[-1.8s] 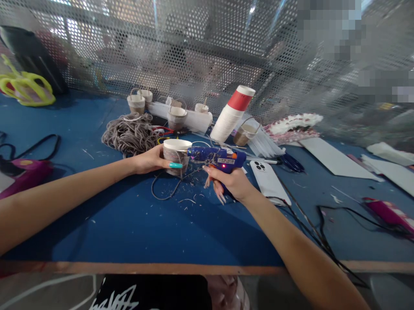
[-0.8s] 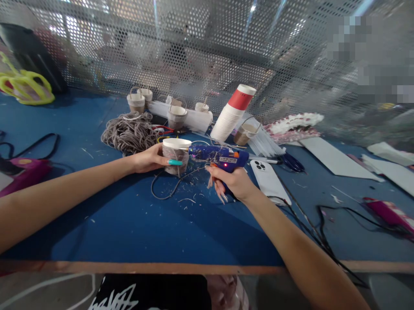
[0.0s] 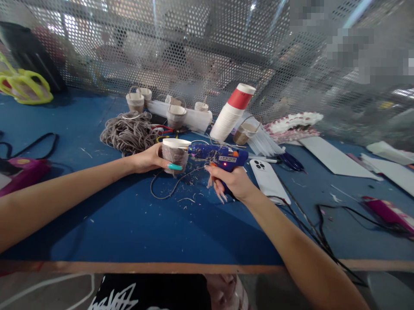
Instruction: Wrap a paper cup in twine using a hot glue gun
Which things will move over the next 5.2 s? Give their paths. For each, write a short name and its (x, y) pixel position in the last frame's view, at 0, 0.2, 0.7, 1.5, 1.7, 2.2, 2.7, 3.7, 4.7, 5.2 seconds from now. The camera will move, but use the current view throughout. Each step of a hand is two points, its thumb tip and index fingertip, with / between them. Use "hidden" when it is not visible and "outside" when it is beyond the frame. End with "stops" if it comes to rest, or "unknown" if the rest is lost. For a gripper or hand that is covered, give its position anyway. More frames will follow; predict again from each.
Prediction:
blue hot glue gun: (221, 156) (222, 156) (223, 155) (224, 155) (225, 155) (226, 154) (227, 154) (227, 153) stops
left hand: (174, 169)/(185, 150) (173, 168)/(184, 150) (170, 165)/(184, 149) (166, 164)/(182, 150) (165, 163)/(181, 149) (163, 160)/(181, 150) (159, 158)/(181, 149) (159, 155)/(180, 145) (156, 153)/(181, 143) (156, 154)/(180, 145)
right hand: (203, 167)/(215, 181) (203, 167)/(215, 180) (202, 167)/(217, 183) (204, 165)/(219, 184) (204, 165)/(220, 183) (207, 165)/(220, 183) (208, 164)/(221, 181) (209, 166)/(221, 182) (211, 166)/(222, 180) (214, 161)/(219, 167)

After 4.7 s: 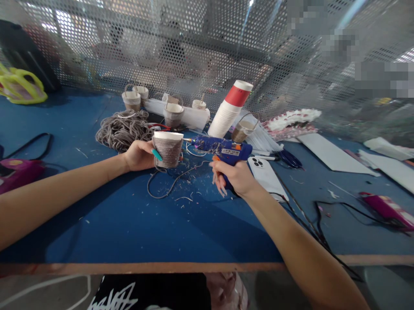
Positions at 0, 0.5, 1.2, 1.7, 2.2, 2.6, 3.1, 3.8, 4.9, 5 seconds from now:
twine-wrapped paper cup: (168, 149) (168, 150) (174, 152) (178, 158) (176, 155) (176, 154) (179, 155) (177, 156) (173, 155) (173, 155)
blue hot glue gun: (224, 149) (226, 149) (197, 169) stops
loose strand of gray twine: (161, 196) (161, 196) (161, 196) (164, 194) (180, 187) (188, 186) stops
left hand: (152, 151)/(178, 141) (152, 153)/(177, 143) (169, 153)/(183, 148) (178, 150)/(182, 142) (173, 139)/(181, 151) (176, 169)/(175, 145) (175, 164)/(182, 149) (171, 161)/(186, 150) (166, 157)/(183, 152) (166, 156)/(183, 152)
right hand: (208, 164)/(219, 178) (211, 159)/(216, 165) (187, 172)/(204, 161) (192, 171)/(203, 161) (198, 165)/(203, 163) (200, 159)/(208, 175) (199, 170)/(203, 179) (201, 170)/(206, 182) (201, 175)/(206, 184) (203, 174)/(205, 184)

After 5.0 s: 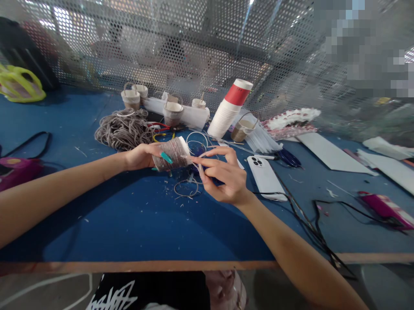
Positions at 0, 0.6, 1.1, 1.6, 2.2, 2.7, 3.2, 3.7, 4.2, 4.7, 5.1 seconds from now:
twine-wrapped paper cup: (172, 154) (170, 152) (171, 151) (170, 150) (168, 147) (168, 146) (167, 143) stops
left hand: (165, 155)/(183, 151) (158, 151)/(180, 149) (159, 151)/(178, 151) (159, 150)/(176, 153) (158, 143)/(175, 147) (157, 140)/(172, 145) (155, 138)/(170, 147) (156, 136)/(170, 145) (156, 136)/(172, 145) stops
right hand: (202, 173)/(205, 183) (200, 173)/(204, 183) (200, 175)/(201, 181) (204, 178)/(205, 182) (195, 177)/(198, 181) (196, 179)/(198, 182) (191, 176)/(194, 178) (194, 180)/(197, 177) (192, 176)/(191, 177) (191, 178)/(193, 178) (195, 179)/(194, 183)

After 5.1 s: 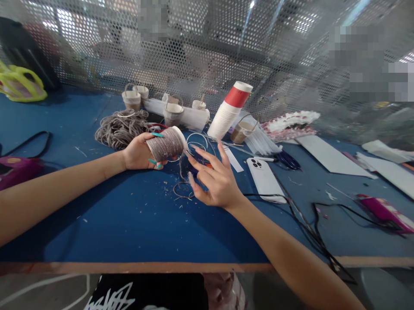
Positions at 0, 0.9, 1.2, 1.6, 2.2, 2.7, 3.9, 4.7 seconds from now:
twine-wrapped paper cup: (167, 144) (167, 143) (170, 148) (173, 152) (174, 152) (171, 152) (169, 144) (173, 149)
blue hot glue gun: (196, 167) (196, 167) (196, 167) (196, 167) (196, 167) (202, 169) (204, 156) (224, 144)
loose strand of gray twine: (184, 183) (185, 182) (183, 188) (186, 182) (188, 181) (186, 185) (184, 191) (186, 186)
left hand: (158, 135)/(173, 149) (157, 137)/(172, 148) (159, 147)/(179, 151) (165, 155)/(180, 149) (169, 160)/(180, 151) (160, 151)/(177, 149) (158, 141)/(175, 141) (165, 152)/(178, 144)
right hand: (195, 180)/(194, 184) (196, 179)/(194, 182) (186, 178)/(205, 149) (179, 189)/(190, 154) (182, 189)/(187, 167) (204, 177)/(209, 163) (208, 162)/(206, 153) (211, 152)/(212, 163)

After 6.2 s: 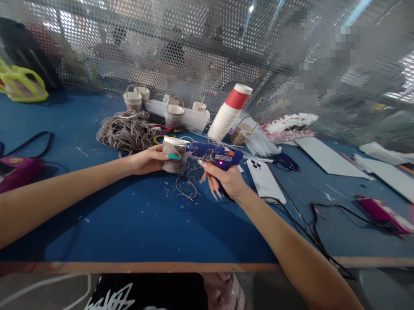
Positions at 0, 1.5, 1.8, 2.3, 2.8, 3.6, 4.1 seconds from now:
left hand: (170, 157)/(181, 151) (160, 152)/(182, 149) (158, 151)/(181, 148) (157, 148)/(180, 144) (155, 147)/(181, 143) (164, 168)/(179, 153) (161, 165)/(181, 153)

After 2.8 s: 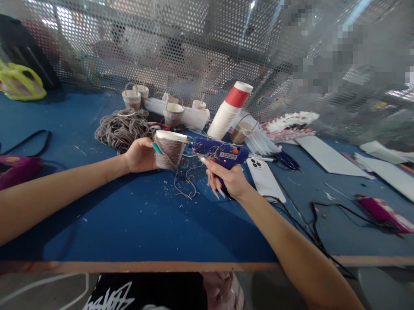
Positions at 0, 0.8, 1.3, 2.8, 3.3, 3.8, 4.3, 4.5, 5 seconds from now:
left hand: (153, 146)/(180, 141) (163, 167)/(178, 152) (160, 163)/(180, 152) (160, 161)/(181, 151) (156, 158)/(177, 152) (161, 161)/(180, 151) (158, 158)/(179, 151) (155, 158)/(179, 150) (152, 154)/(179, 149)

